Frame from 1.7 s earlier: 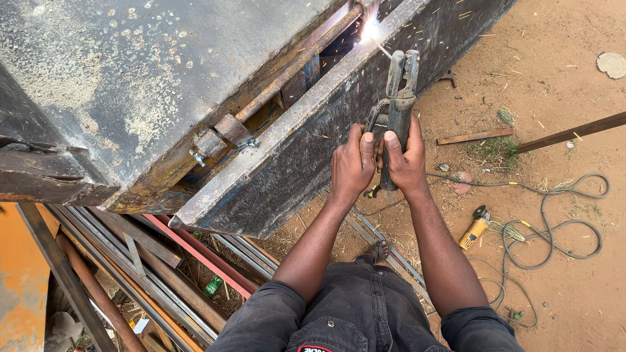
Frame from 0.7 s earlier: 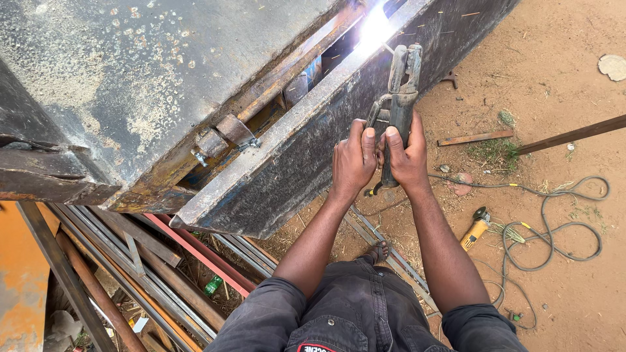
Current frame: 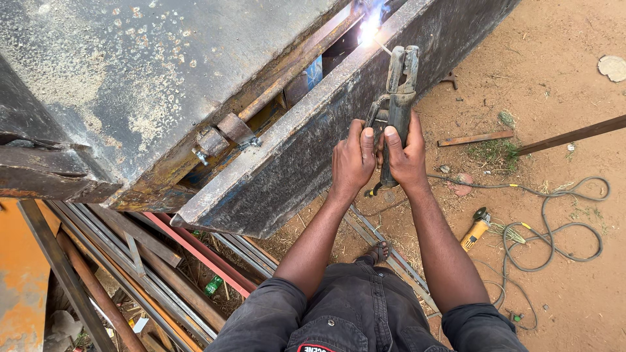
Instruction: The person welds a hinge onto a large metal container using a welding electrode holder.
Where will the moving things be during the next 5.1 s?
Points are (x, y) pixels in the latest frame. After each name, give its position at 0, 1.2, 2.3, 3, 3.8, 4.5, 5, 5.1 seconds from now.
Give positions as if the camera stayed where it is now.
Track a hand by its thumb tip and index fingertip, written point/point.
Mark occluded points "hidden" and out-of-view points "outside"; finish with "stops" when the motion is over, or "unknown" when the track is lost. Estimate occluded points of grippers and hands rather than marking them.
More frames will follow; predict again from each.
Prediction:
welding electrode holder with rod: (399, 102) (401, 99) (400, 98) (404, 102) (417, 192) (426, 172) (418, 131) (415, 124)
left hand: (370, 129)/(367, 128) (371, 127)/(368, 126) (370, 125)/(367, 124) (373, 130)/(368, 127) (400, 211)/(390, 203) (409, 203)/(402, 173) (393, 164)/(389, 153) (390, 160)/(386, 144)
right hand: (389, 126)/(395, 106) (391, 122)/(397, 103) (390, 123)/(396, 104) (391, 132)/(400, 110) (396, 209)/(406, 191) (406, 187)/(420, 167) (391, 146)/(409, 126) (388, 143)/(408, 122)

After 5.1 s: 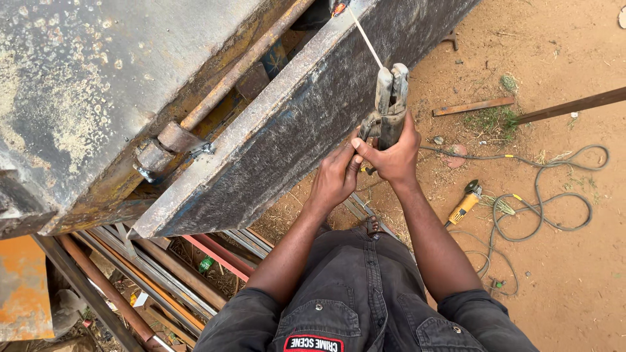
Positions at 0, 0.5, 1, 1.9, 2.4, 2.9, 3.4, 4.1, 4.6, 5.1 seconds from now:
welding electrode holder with rod: (390, 115) (387, 108) (386, 109) (387, 107) (386, 107) (387, 104) (388, 104) (386, 102) stops
left hand: (361, 157)/(357, 137) (358, 148)/(353, 123) (358, 148)/(355, 126) (358, 147)/(356, 129) (358, 148)/(355, 124) (357, 146)/(353, 122) (359, 145)/(356, 129) (358, 143)/(353, 119) stops
right hand: (356, 140)/(381, 113) (351, 131)/(378, 104) (351, 132)/(378, 104) (352, 130)/(379, 106) (351, 130)/(379, 103) (350, 129)/(379, 99) (349, 129)/(378, 99) (350, 126)/(377, 97) stops

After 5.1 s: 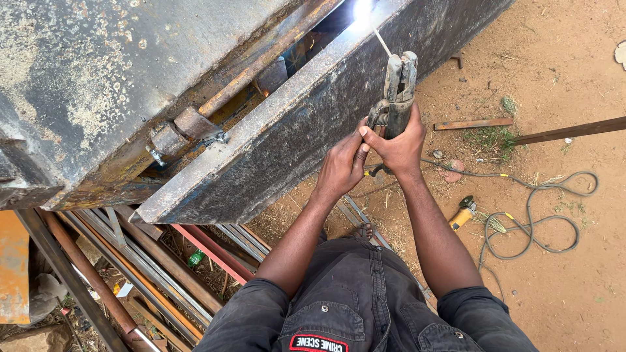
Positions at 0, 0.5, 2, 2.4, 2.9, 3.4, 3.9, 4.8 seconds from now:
welding electrode holder with rod: (398, 106) (399, 105) (398, 103) (398, 100) (396, 100) (397, 100) (365, 105) (382, 102)
left hand: (367, 145)/(365, 119) (369, 145)/(364, 120) (368, 143)/(367, 125) (369, 140)/(366, 120) (369, 141)/(366, 121) (369, 138)/(366, 121) (360, 154)/(358, 141) (357, 139)/(356, 128)
right hand: (363, 126)/(390, 101) (362, 126)/(391, 101) (362, 125)/(391, 98) (361, 122)/(389, 97) (360, 123)/(387, 98) (361, 121)/(389, 98) (347, 133)/(373, 107) (351, 121)/(379, 100)

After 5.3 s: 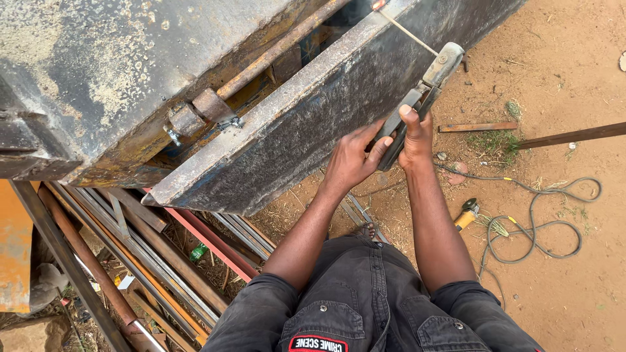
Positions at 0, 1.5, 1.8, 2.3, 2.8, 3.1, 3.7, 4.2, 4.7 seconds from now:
welding electrode holder with rod: (419, 100) (431, 126) (433, 122) (464, 117) (566, 33) (556, 23) (556, 19) (554, 15) (553, 15)
left hand: (387, 139)/(380, 120) (432, 165)/(419, 155) (429, 159)/(418, 152) (441, 144)/(437, 128) (517, 69)/(514, 42) (521, 53)/(515, 30) (523, 50)/(512, 31) stops
right hand: (399, 111)/(407, 98) (428, 150)/(428, 119) (423, 143)/(433, 114) (450, 134)/(468, 110) (558, 44)/(554, 34) (556, 32)/(556, 15) (562, 24)/(550, 18) (563, 20)/(548, 17) (560, 21)/(545, 23)

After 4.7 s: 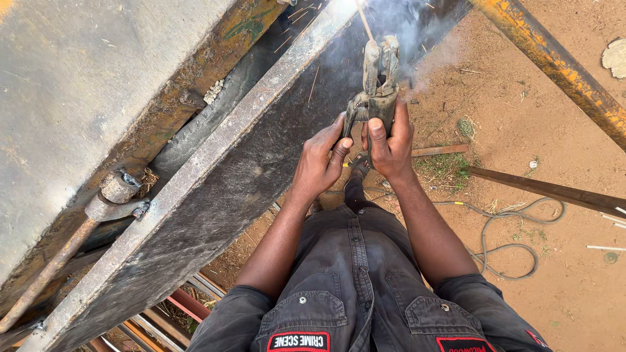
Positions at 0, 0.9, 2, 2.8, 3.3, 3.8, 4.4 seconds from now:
welding electrode holder with rod: (379, 99) (379, 97) (379, 88) (379, 83) (380, 72) (387, 68) (386, 65)
left hand: (350, 140)/(342, 113) (350, 138)/(341, 111) (351, 131)/(342, 104) (351, 127)/(342, 100) (353, 121)/(342, 96) (355, 116)/(345, 90) (345, 99)/(341, 75)
right hand: (373, 120)/(376, 105) (372, 117)/(374, 100) (373, 110)/(374, 93) (372, 104)/(377, 85) (376, 93)/(375, 78) (383, 89)/(379, 78) (381, 81)/(371, 71)

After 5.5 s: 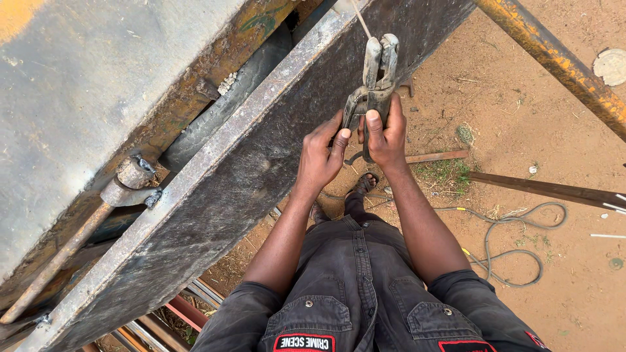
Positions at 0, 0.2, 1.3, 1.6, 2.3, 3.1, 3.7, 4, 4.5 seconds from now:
welding electrode holder with rod: (378, 95) (376, 91) (376, 78) (378, 77) (378, 76) (379, 70) stops
left hand: (349, 129)/(341, 109) (349, 126)/(343, 106) (351, 119)/(343, 97) (352, 118)/(344, 96) (352, 118)/(345, 94) stops
right hand: (372, 111)/(373, 100) (370, 109)/(371, 95) (372, 95)/(371, 85) (374, 94)/(372, 83) (374, 91)/(372, 82) (376, 86)/(374, 76) stops

